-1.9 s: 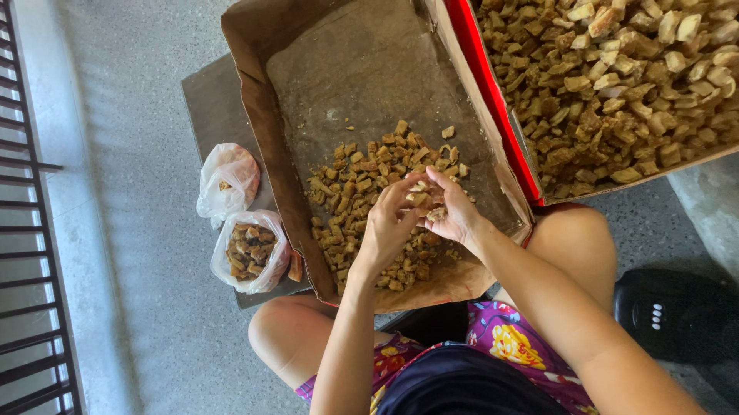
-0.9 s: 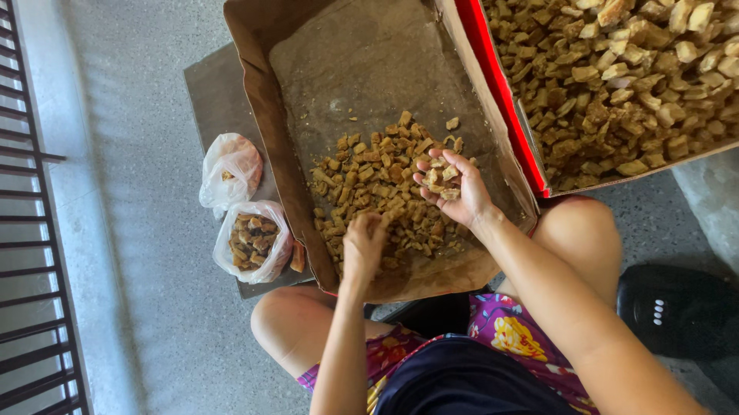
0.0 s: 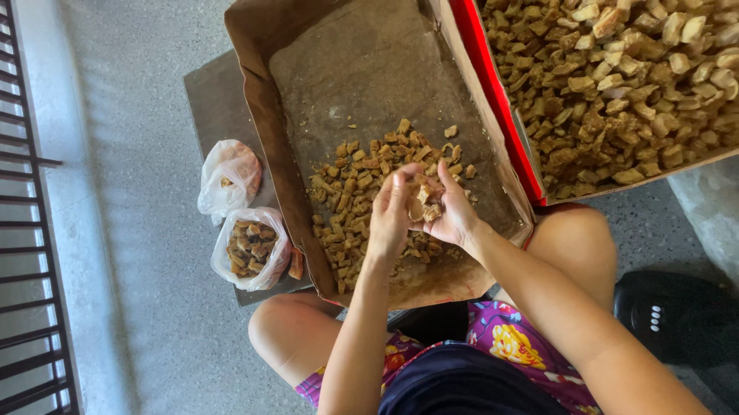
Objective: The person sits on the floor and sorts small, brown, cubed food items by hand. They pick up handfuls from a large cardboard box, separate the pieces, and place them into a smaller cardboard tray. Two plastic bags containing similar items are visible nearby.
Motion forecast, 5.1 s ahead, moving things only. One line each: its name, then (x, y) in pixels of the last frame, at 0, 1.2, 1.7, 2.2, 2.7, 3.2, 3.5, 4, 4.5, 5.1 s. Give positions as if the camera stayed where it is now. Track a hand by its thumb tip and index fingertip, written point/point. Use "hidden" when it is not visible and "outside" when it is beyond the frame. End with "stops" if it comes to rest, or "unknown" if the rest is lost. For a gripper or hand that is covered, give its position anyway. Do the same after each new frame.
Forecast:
small brown food cube: hidden hidden hidden (404, 238) (399, 243) (386, 249) (251, 255) hidden hidden hidden
left hand: (396, 178)/(417, 170) (415, 250)/(413, 241) (402, 252)/(412, 240) (396, 241)/(407, 236) (408, 247)/(403, 235) (386, 247)/(386, 244) (257, 251)/(257, 249) (326, 228)/(324, 215) (374, 225)/(371, 216) (388, 223)/(392, 200)

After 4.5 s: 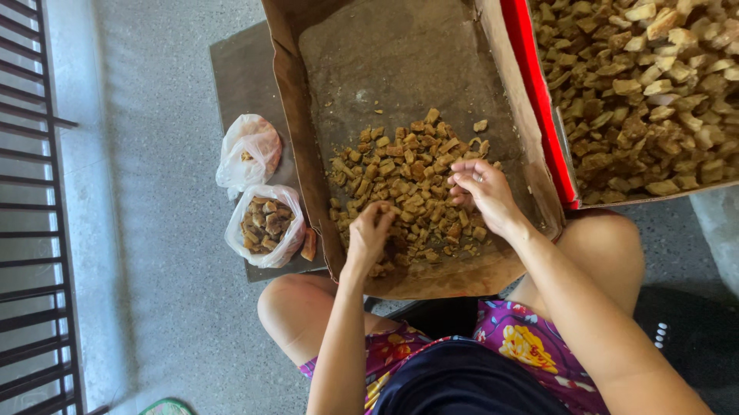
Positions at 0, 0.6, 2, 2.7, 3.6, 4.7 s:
handful of brown food cubes: hidden (455, 193) (472, 185) (487, 167) (501, 167) (479, 177)
left hand: (392, 212)/(389, 202) (406, 211)/(412, 188) (426, 187)/(424, 184) (450, 234)/(449, 225) (482, 238)/(480, 216) (408, 178)/(420, 155)
right hand: (457, 177)/(452, 170) (474, 158)/(443, 170) (497, 149)/(470, 158) (523, 141)/(490, 141) (532, 136)/(507, 136) (498, 150)/(482, 149)

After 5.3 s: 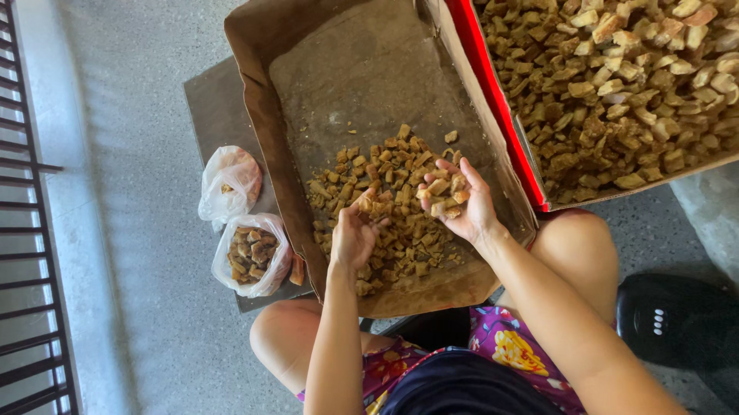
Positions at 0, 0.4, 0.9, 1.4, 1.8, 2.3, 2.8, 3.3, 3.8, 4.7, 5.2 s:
handful of brown food cubes: (445, 193) (434, 199) (435, 196) (435, 199) (439, 196) (578, 7) hidden hidden hidden hidden hidden
golden food chunk: hidden hidden hidden hidden hidden (380, 224) (398, 226) (398, 227) (391, 222) (380, 226) hidden
handful of brown food cubes: hidden hidden hidden hidden hidden hidden hidden hidden hidden (414, 214) (438, 203)
left hand: (353, 204)/(373, 189) (407, 188)/(416, 176) (394, 198)/(400, 184) (411, 193)/(416, 190) (370, 203)/(371, 190) (375, 226)/(379, 213) (392, 234)/(391, 213) (403, 237)/(393, 217) (382, 226)/(386, 214) (376, 225)/(391, 220) (350, 195)/(340, 181)
right hand: (464, 159)/(440, 164) (447, 168)/(417, 181) (446, 175)/(421, 169) (446, 177)/(420, 171) (454, 170)/(430, 166) outside (420, 207)/(411, 188) (404, 230)/(399, 213) (407, 223)/(398, 219) (416, 213)/(410, 218) (435, 185)/(428, 194)

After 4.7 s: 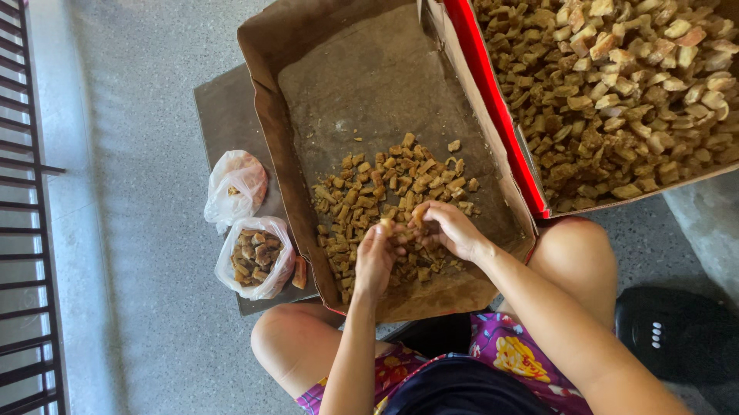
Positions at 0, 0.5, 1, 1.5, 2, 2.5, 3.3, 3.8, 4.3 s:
handful of brown food cubes: (420, 216) (444, 206) (440, 204) (426, 213) (433, 205) (430, 212) (443, 203) (451, 199) (440, 199)
left hand: (383, 225)/(397, 221) (357, 196)/(347, 182) (360, 200)/(361, 189) (388, 206)/(392, 202) (418, 221)/(416, 202) (410, 196)/(426, 189) (350, 177)/(352, 168) (391, 195)/(392, 178) (371, 182)/(386, 178)
right hand: (423, 215)/(416, 219) (441, 187)/(434, 196) (443, 183)/(435, 187) (430, 191)/(415, 198) (434, 184)/(423, 190) (436, 184)/(421, 198) (448, 177)/(433, 180) (471, 169)/(446, 170) (463, 175)/(434, 178)

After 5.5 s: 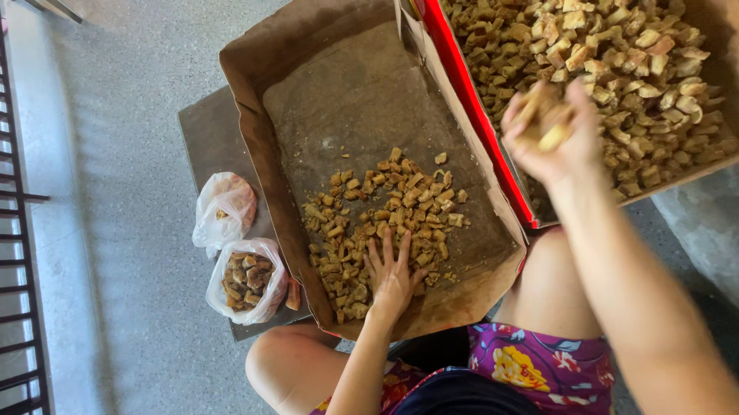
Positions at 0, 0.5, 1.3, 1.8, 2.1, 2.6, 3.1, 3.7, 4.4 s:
handful of brown food cubes: hidden hidden hidden hidden hidden (427, 199) (439, 205) (456, 202) (453, 196)
left hand: (423, 272)/(406, 232) (426, 270)/(407, 232) (384, 186)/(380, 169) (392, 178)/(386, 169) (403, 191)/(403, 180) (410, 201)/(413, 188) (390, 162)/(393, 147) (397, 175)/(411, 163) (398, 178)/(402, 160)

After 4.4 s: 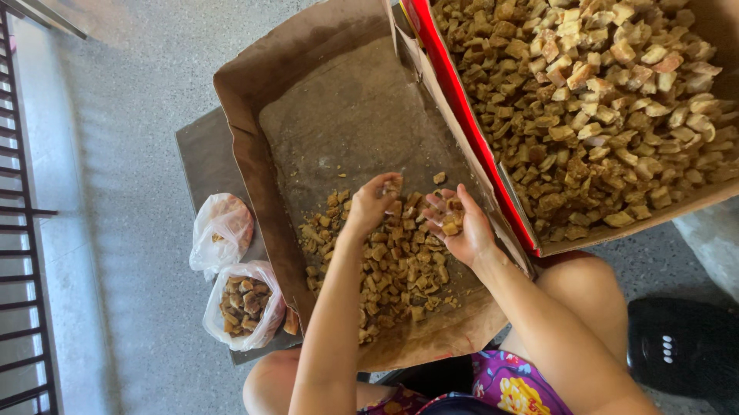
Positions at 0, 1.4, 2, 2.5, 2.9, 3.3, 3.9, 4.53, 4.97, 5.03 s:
handful of brown food cubes: (449, 217) (439, 214) (435, 216) (436, 218) (435, 217) (436, 218) (431, 218) (429, 217) (478, 182) (499, 155)
left hand: (394, 196)/(397, 178) (384, 210)/(392, 199) (328, 203)/(328, 188) (342, 206)/(335, 186) (341, 205)/(341, 191) (366, 224)/(359, 202) (407, 223)/(413, 203) (390, 270)/(379, 244) (416, 298)/(393, 262) (416, 298)/(393, 262)
right hand: (463, 187)/(444, 194) (465, 185)/(436, 186) (448, 188)/(431, 194) (454, 187)/(431, 196) (452, 185)/(430, 195) (453, 186)/(431, 195) (449, 191)/(420, 193) (447, 186)/(421, 197) (504, 149)/(477, 165) (531, 124)/(504, 138)

